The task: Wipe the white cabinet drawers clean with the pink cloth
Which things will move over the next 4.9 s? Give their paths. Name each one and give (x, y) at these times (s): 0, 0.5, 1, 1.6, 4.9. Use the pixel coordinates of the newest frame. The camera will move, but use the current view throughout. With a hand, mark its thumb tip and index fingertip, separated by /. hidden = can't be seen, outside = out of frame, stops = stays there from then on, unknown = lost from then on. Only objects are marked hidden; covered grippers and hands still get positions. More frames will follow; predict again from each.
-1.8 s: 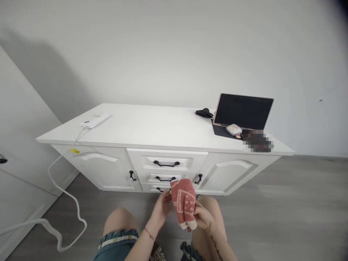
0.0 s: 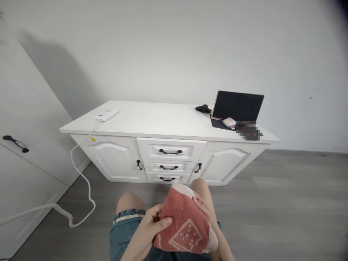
pink patterned cloth: (184, 223) (170, 205) (174, 217) (172, 220) (171, 151)
white drawer with black handle: (171, 149) (171, 149) (171, 149) (171, 149) (170, 178)
left hand: (170, 217)/(173, 208) (155, 201)/(157, 197) (161, 221)/(162, 228) (165, 213)/(163, 207) (168, 179)/(167, 183)
right hand: (193, 195)/(186, 190) (190, 197)/(192, 180) unknown

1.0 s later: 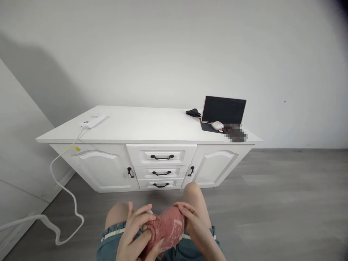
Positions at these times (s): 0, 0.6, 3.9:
pink patterned cloth: (165, 229) (163, 233) (162, 157)
white drawer with black handle: (162, 154) (162, 154) (162, 186)
left hand: (152, 235)/(152, 243) (156, 226)/(154, 219) (159, 187)/(159, 191)

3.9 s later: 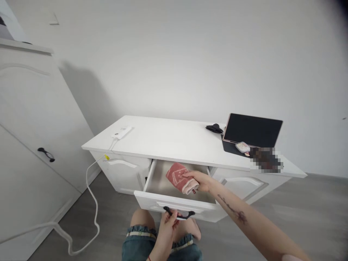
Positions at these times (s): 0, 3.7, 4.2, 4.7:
pink patterned cloth: (181, 178) hidden hidden (166, 191)
white drawer with black handle: (179, 208) (178, 219) stops
left hand: (177, 210)/(176, 212) (176, 223)/(176, 225) (176, 222)/(173, 227) (176, 221)/(176, 226)

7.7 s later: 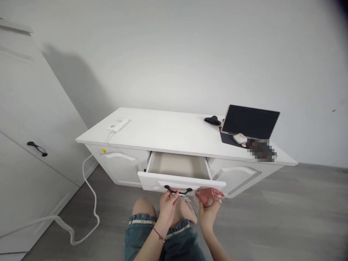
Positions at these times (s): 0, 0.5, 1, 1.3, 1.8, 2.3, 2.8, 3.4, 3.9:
pink patterned cloth: (209, 195) (187, 191) (161, 186) (194, 186) (234, 188) (226, 197) (217, 206) (217, 207) (222, 210)
white drawer with black handle: (179, 186) (180, 186) (180, 186) (180, 184) (180, 173) (179, 162) stops
left hand: (177, 193)/(175, 192) (156, 206)/(153, 206) (167, 202)/(166, 197) (176, 191)/(173, 188) (175, 175)/(173, 177) (177, 163)/(173, 166) (176, 166)/(173, 166) (174, 177)/(174, 177) (174, 180)/(172, 181)

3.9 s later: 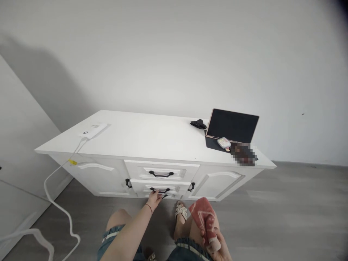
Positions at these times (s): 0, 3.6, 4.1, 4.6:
pink patterned cloth: (206, 223) hidden (170, 194) (166, 214)
white drawer with black handle: (160, 188) (159, 230) stops
left hand: (159, 190)/(157, 191) (125, 219)/(119, 223) (149, 224)/(151, 222) (155, 232)/(154, 233)

